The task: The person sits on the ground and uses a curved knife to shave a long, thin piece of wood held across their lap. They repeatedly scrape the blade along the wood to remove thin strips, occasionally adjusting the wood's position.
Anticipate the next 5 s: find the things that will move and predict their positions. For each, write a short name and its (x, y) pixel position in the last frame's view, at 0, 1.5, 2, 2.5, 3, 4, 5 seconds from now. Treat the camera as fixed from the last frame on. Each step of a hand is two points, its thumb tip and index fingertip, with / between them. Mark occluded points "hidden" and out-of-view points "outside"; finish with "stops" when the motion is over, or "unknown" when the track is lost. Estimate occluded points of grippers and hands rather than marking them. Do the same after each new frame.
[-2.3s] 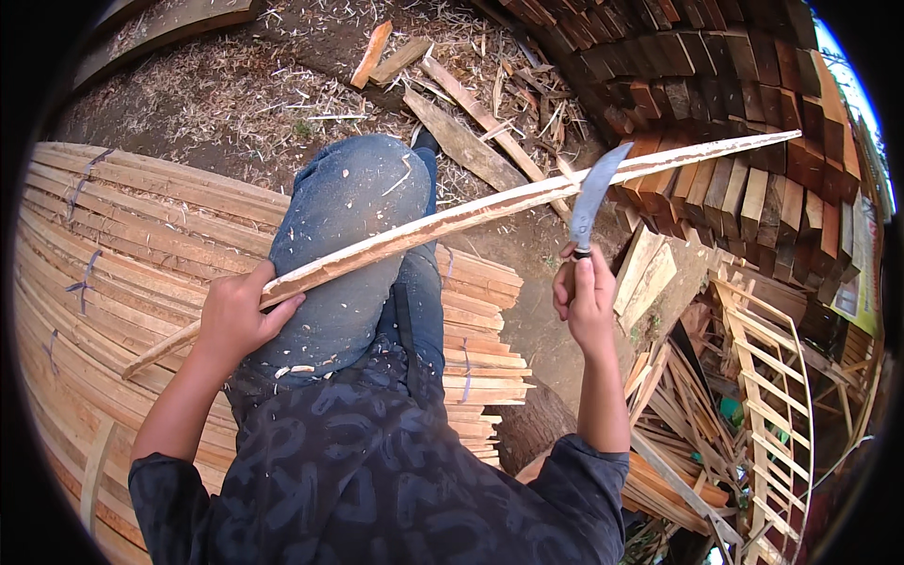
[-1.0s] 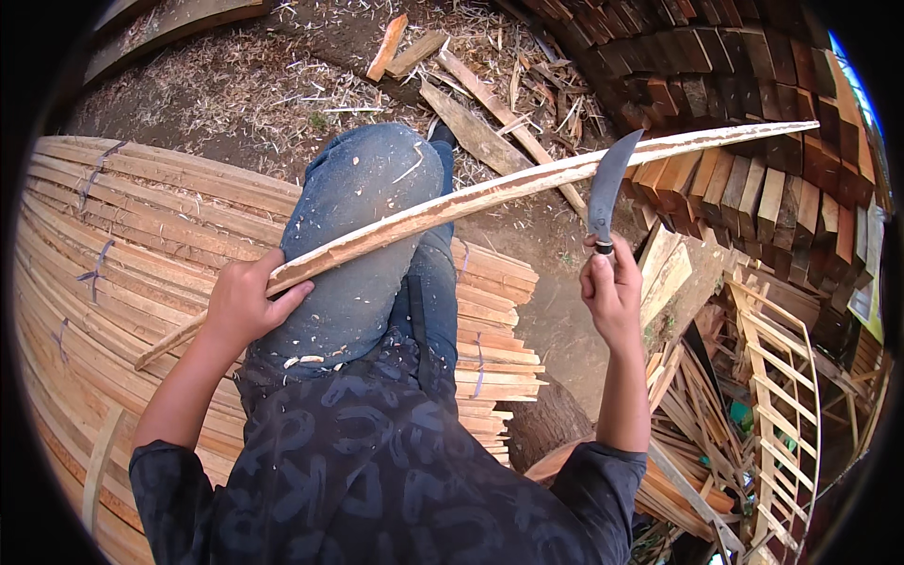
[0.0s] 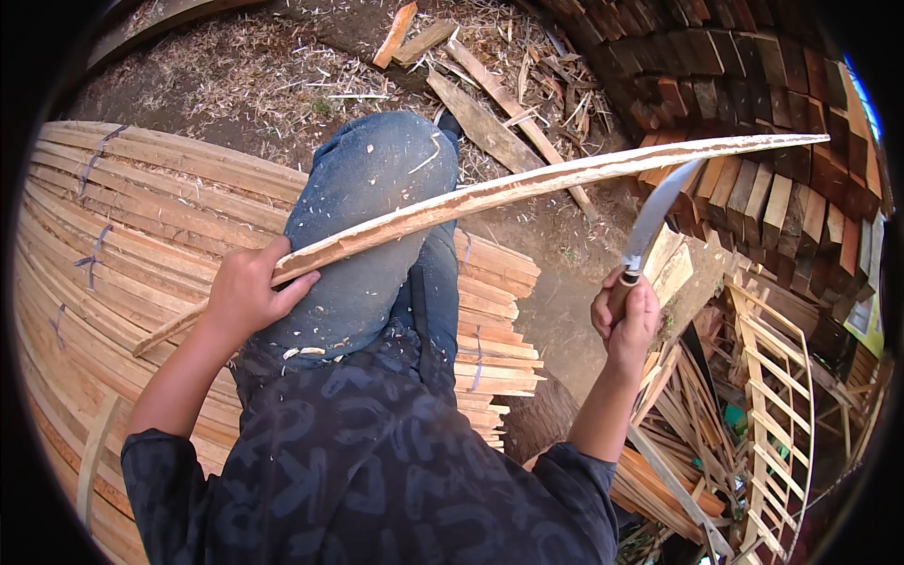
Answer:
curved knife with wooden handle: (643, 233) (625, 230) (622, 220) (684, 223) (651, 218) (693, 228) (604, 211)
right hand: (632, 282)/(602, 288) (619, 275)/(601, 281) (608, 259)/(589, 265) (632, 259)/(615, 272) (645, 257)/(635, 270) (667, 266)/(653, 254) (624, 248)/(613, 264)

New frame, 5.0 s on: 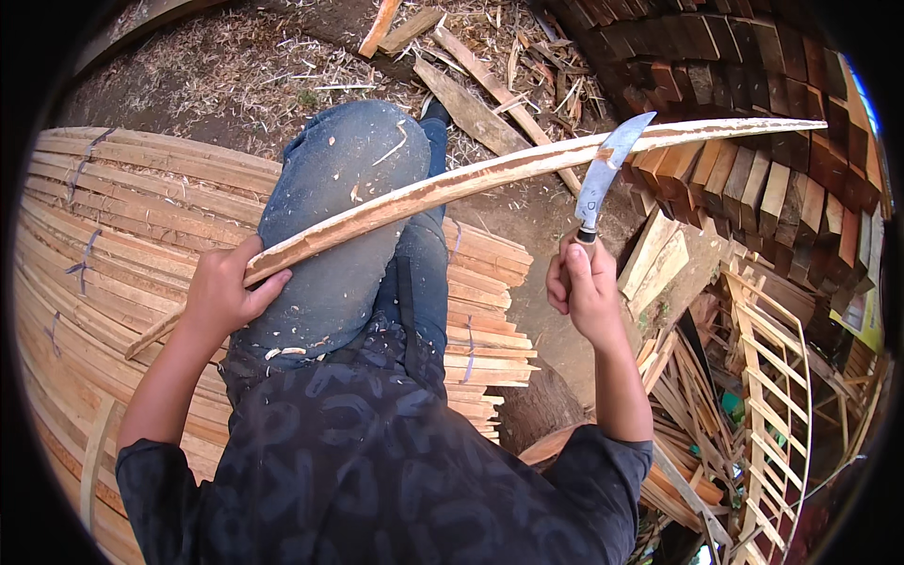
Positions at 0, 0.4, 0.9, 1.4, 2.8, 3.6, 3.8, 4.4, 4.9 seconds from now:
long thin wooden stick: (424, 195) (415, 196) (412, 201) (423, 183) (412, 165) (390, 170) (410, 161) (355, 225) (358, 223)
curved knife with wooden handle: (590, 198) (688, 194) (716, 210) (606, 184) (403, 253) (438, 229) (538, 209) (482, 215) (605, 207)
left hand: (283, 274)/(259, 259) (280, 280)/(257, 262) (285, 276)/(260, 260) (284, 271)/(262, 255) (287, 254)/(276, 241) (294, 254)/(277, 240) (289, 253)/(271, 241) (305, 270)/(273, 258) (304, 280)/(271, 261)
right hand: (612, 237)/(601, 253) (666, 230)/(645, 245) (668, 232)/(649, 242) (585, 228)/(578, 243) (405, 308)/(414, 298) (415, 274)/(444, 268) (492, 261)/(501, 253) (498, 272)/(474, 263) (563, 269)/(538, 245)

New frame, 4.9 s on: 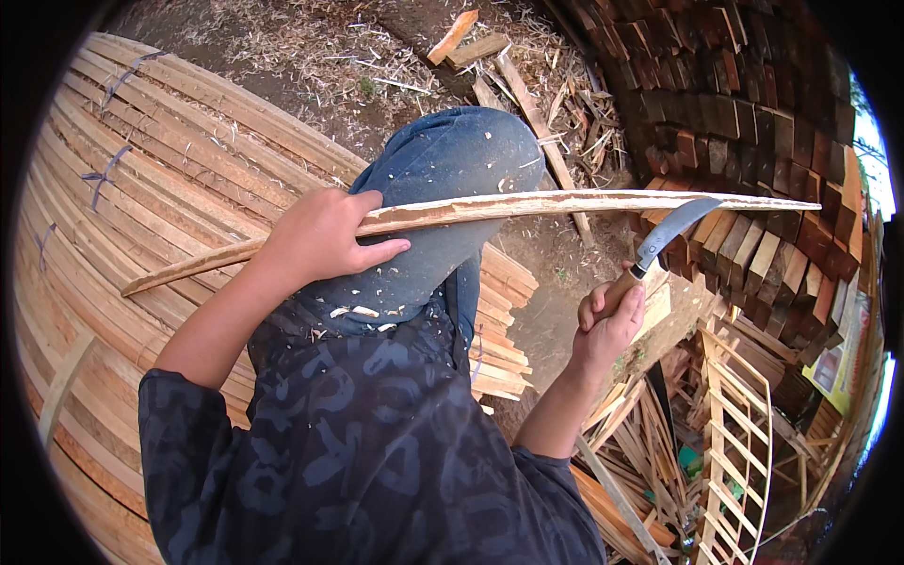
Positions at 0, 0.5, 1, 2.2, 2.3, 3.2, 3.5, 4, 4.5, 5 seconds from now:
curved knife with wooden handle: (655, 242) (532, 234) (601, 240) (646, 250) (598, 239) (467, 270) (583, 237) (576, 227) (658, 260) (639, 241)
left hand: (401, 246)/(362, 221) (392, 260)/(361, 214) (391, 264)/(360, 218) (397, 261)/(361, 209) (396, 263)/(361, 209) (389, 261)/(368, 208) (392, 261)/(369, 206) (392, 261)/(368, 208) (392, 259)/(368, 206) (399, 259)/(367, 208)
right hand: (619, 282)/(600, 261) (542, 284)/(528, 271) (594, 281)/(574, 277) (603, 279)/(579, 271) (605, 278)/(579, 270) (520, 300)/(508, 292) (570, 284)/(557, 275) (574, 275)/(560, 258) (611, 284)/(593, 270) (619, 275)/(603, 260)

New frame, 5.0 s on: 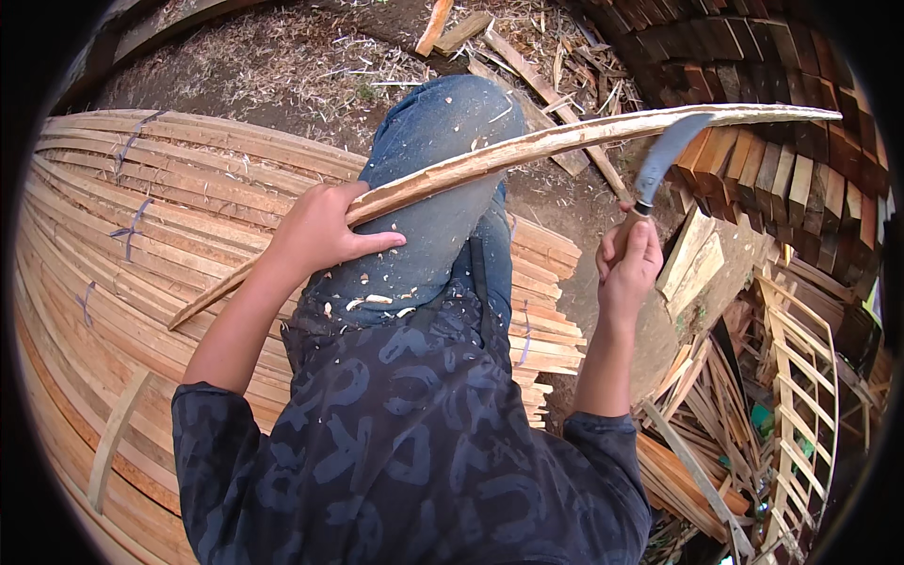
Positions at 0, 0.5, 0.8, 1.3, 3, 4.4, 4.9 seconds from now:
long thin wooden stick: (470, 165) (467, 169) (465, 168) (461, 175) (457, 171) (458, 169) (449, 170)
curved knife with wooden handle: (651, 177) (635, 173) (657, 168) (619, 169) (687, 189) (486, 223) (628, 185)
right hand: (637, 218)/(619, 205) (633, 221)/(613, 209) (645, 215)/(625, 201) (615, 219)/(600, 205) (636, 229)/(611, 215) (571, 234)/(553, 225) (607, 233)/(591, 219)

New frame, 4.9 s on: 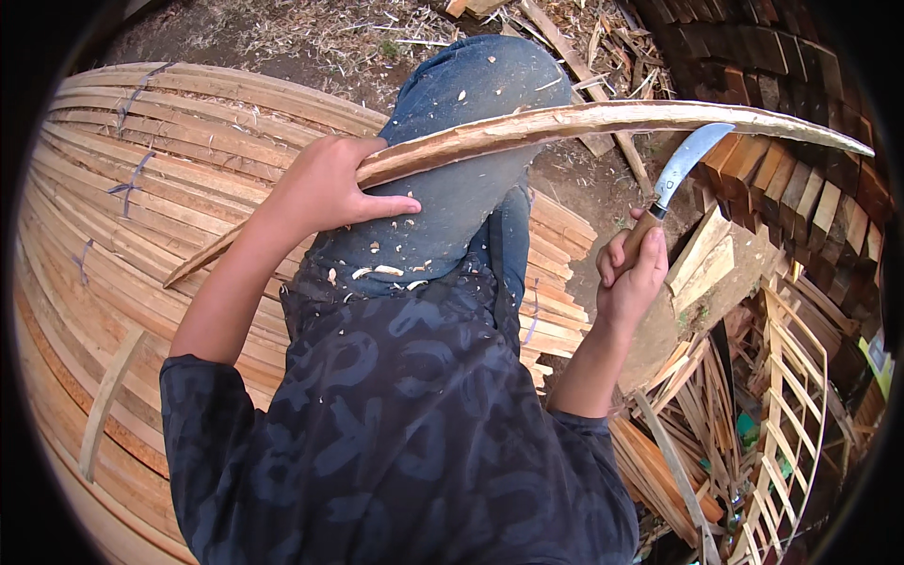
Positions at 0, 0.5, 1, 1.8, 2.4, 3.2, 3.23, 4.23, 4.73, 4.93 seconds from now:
long thin wooden stick: (480, 137) (465, 123) (462, 118) (454, 123) (475, 118) (488, 105) (487, 102) (459, 127) (460, 132) (453, 136)
curved knife with wooden handle: (670, 179) (631, 162) (638, 166) (609, 146) (581, 139) (470, 160) (479, 153) (595, 165) (580, 155) (522, 162)
left hand: (409, 209)/(381, 156) (326, 208)/(308, 200) (327, 209)/(300, 203) (322, 216)/(299, 196) (323, 218)/(305, 197) (336, 204)/(313, 200) (335, 207)/(312, 202) (333, 217)/(317, 208) stops
right hand: (642, 226)/(626, 209) (610, 219)/(603, 201) (609, 222)/(603, 199) (588, 205)/(581, 179) (537, 217)/(537, 190) (495, 211)/(491, 194) (512, 206)/(508, 189) (574, 216)/(564, 197) (570, 216)/(571, 188) (542, 218)/(533, 193)

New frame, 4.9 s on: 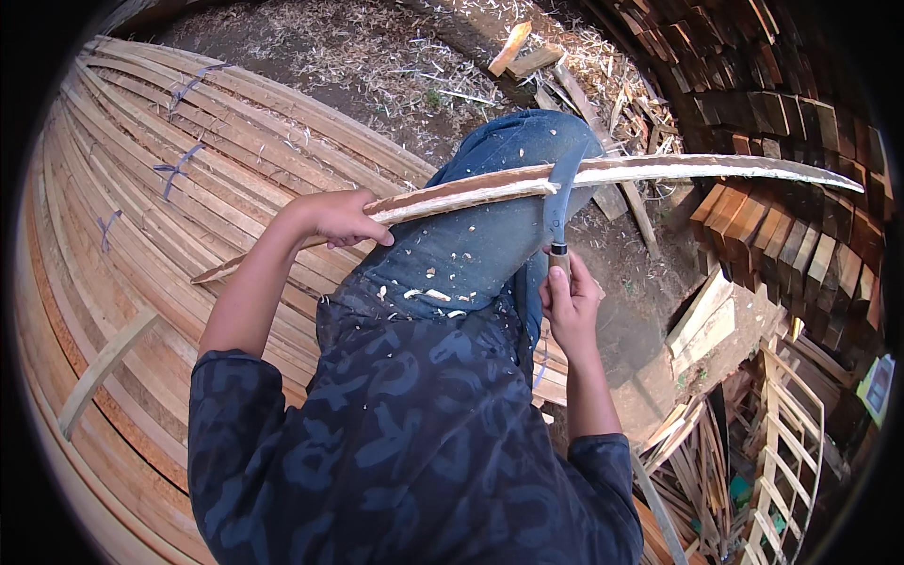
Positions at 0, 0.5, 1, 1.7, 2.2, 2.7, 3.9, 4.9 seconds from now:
curved knife with wooden handle: (555, 215) (519, 218) (626, 209) (573, 219) (505, 231) (497, 239) (610, 223) (599, 221)
left hand: (386, 245)/(370, 231) (387, 247)/(371, 230) (384, 250)/(371, 231) (386, 249)/(370, 229) (384, 249)/(369, 227) (386, 253)/(372, 229) (300, 245)/(292, 239) (313, 243)/(306, 237)
right hand: (569, 262)/(562, 242) (547, 269)/(545, 247) (586, 263)/(580, 243) (578, 273)/(580, 250) (564, 267)/(563, 242) (537, 281)/(540, 262) (611, 265)/(606, 246) (612, 269)/(610, 248)

